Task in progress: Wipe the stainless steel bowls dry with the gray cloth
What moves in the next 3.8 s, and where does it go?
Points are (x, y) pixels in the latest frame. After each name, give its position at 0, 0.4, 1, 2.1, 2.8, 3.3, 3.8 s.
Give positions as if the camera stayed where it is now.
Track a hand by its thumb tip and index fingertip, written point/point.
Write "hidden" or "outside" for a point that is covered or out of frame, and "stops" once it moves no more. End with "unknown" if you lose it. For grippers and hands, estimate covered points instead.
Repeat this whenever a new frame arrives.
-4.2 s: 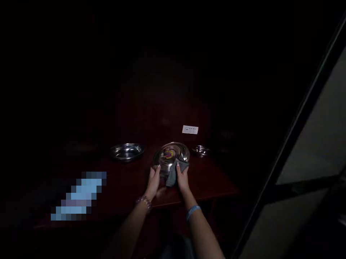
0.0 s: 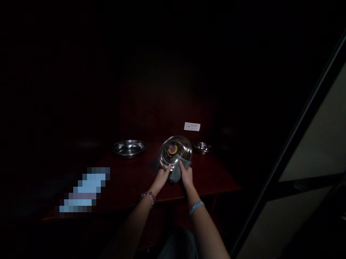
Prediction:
left hand: (171, 164)/(172, 160) (162, 159)/(165, 156) (166, 160)/(169, 160) (176, 166)/(174, 163) (174, 166)/(174, 161) (165, 160)/(164, 155) (169, 163)/(169, 159)
right hand: (180, 162)/(178, 162) (181, 162)/(180, 161) (181, 161)/(180, 161) (184, 161)/(184, 161) (181, 162)/(180, 161) (186, 160)/(187, 160) (182, 161)/(182, 162)

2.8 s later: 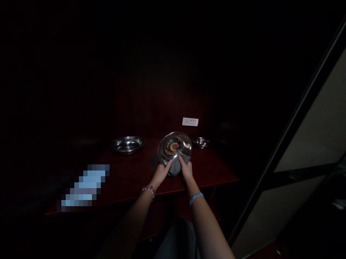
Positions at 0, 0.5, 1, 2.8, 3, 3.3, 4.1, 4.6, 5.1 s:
left hand: (173, 161)/(173, 156) (164, 155)/(162, 150) (168, 158)/(168, 154) unknown
right hand: (179, 157)/(179, 156) (185, 155)/(185, 155) (181, 156)/(181, 157) (182, 157)/(182, 158) (184, 157)/(184, 157) (184, 157)/(184, 158) (181, 158)/(181, 158) (182, 157)/(182, 157) (182, 156)/(183, 155)

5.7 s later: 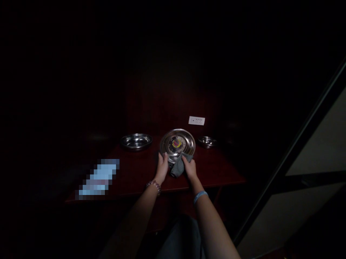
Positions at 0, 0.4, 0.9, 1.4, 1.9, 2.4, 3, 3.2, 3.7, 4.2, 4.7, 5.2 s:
steel dish with colorful sticker: (177, 145) (179, 145) (178, 147) (177, 147) (175, 147) (176, 148) (174, 151) (175, 151) (175, 152) (175, 153) (174, 149) (177, 151)
gray cloth: (180, 165) (180, 165) (180, 164) (180, 166) (178, 167) (180, 166) (200, 159) (200, 159) (199, 158) (191, 151) (172, 159) (180, 154)
left hand: (167, 153)/(165, 148) (174, 157)/(171, 152) (166, 153)/(164, 149) (171, 155)/(168, 150) (166, 154)/(164, 149) (172, 157)/(168, 150) (167, 156)/(164, 150) (167, 156)/(164, 150) (163, 153)/(164, 151) (164, 153)/(165, 151) (161, 152)/(164, 149) (165, 151)/(168, 150)
right hand: (183, 157)/(181, 157) (184, 156)/(182, 156) (186, 156)/(184, 156) (185, 156)/(183, 159) (183, 157)/(181, 160) (185, 157)/(183, 159) (206, 158)/(203, 160) (207, 159)/(207, 157) (207, 159)/(200, 161) (188, 156)/(195, 147) (174, 166)/(171, 162) (177, 163)/(181, 150)

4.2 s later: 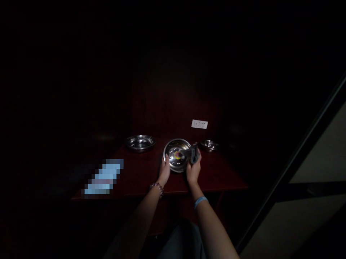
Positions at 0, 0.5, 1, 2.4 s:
gray cloth: (193, 154) (174, 162) (183, 156) (177, 160)
left hand: (166, 155)/(168, 154) (164, 154)/(167, 151) (167, 153)/(171, 152) (171, 155)/(175, 154)
right hand: (190, 159)/(197, 150) (176, 169)/(174, 165) (179, 165)/(183, 153) (177, 168)/(173, 156)

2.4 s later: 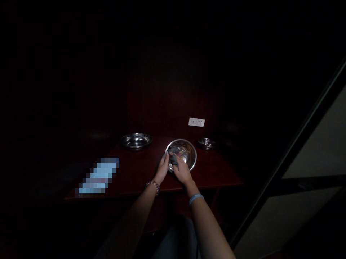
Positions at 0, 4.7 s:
steel dish with colorful sticker: (181, 155) (171, 157)
left hand: (167, 153)/(172, 152) (170, 158)/(163, 146)

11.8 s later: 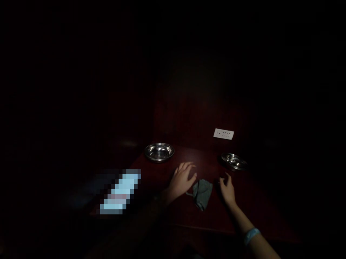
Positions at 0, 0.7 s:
gray cloth: (202, 194) (206, 203)
left hand: (195, 175)/(197, 169) (166, 158)/(165, 159)
right hand: (220, 178)/(225, 173) (198, 191)/(196, 183)

